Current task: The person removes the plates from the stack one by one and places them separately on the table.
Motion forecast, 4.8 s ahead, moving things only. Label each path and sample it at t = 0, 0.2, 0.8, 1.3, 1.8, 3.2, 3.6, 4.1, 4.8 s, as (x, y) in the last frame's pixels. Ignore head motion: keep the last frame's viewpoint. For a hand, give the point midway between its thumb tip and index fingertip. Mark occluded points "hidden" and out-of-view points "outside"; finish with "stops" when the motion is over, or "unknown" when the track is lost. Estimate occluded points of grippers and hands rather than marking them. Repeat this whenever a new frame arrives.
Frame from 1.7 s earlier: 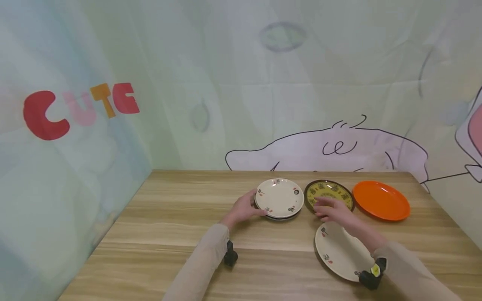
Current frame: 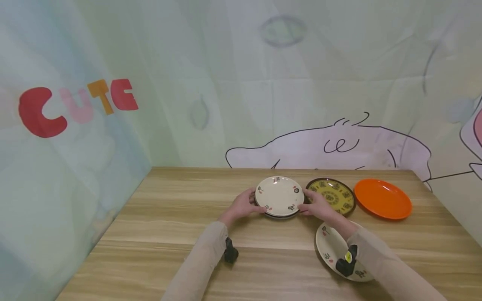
small cream plate with floral rim: (279, 196) (280, 196) (279, 196) (278, 196) (277, 196) (272, 197) (266, 195) (257, 192) (243, 190)
left hand: (253, 197) (254, 196) (252, 194) (250, 195) (248, 194) (243, 192) (238, 192) (230, 189) (216, 188)

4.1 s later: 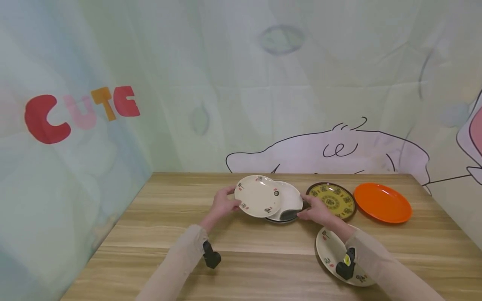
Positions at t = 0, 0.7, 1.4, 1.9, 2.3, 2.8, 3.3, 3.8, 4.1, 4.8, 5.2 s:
small cream plate with floral rim: (258, 196) (244, 194) (230, 196) (228, 202) stops
left hand: (230, 193) (216, 192) (203, 195) (199, 201) (199, 203) (200, 203) (200, 206) (196, 202) (198, 194) (234, 195) (243, 198)

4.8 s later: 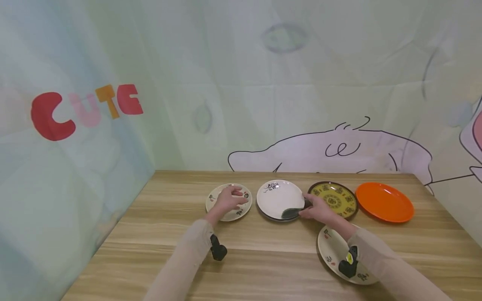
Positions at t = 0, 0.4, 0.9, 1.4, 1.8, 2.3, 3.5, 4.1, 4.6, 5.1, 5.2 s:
white plate with dark green patch: (280, 199) (280, 199) (280, 199) (281, 199) (281, 199) (278, 201) (262, 197) (239, 193) (223, 192) (204, 190) (200, 189)
left hand: (236, 193) (245, 197) (250, 199) (253, 201) (252, 205) (249, 201) (233, 193) (211, 192) (195, 192) (175, 192) (172, 193)

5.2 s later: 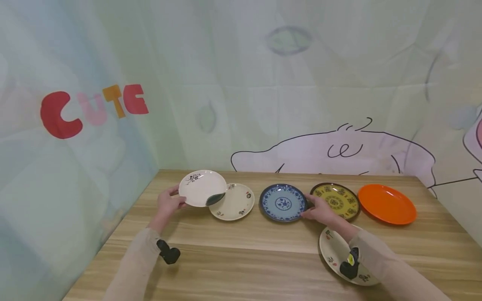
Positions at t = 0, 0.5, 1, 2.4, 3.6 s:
white plate with dark green patch: (203, 188) (192, 191) (189, 193) (187, 198) (188, 198)
left hand: (176, 192) (165, 197) (163, 200) (163, 208) (162, 209)

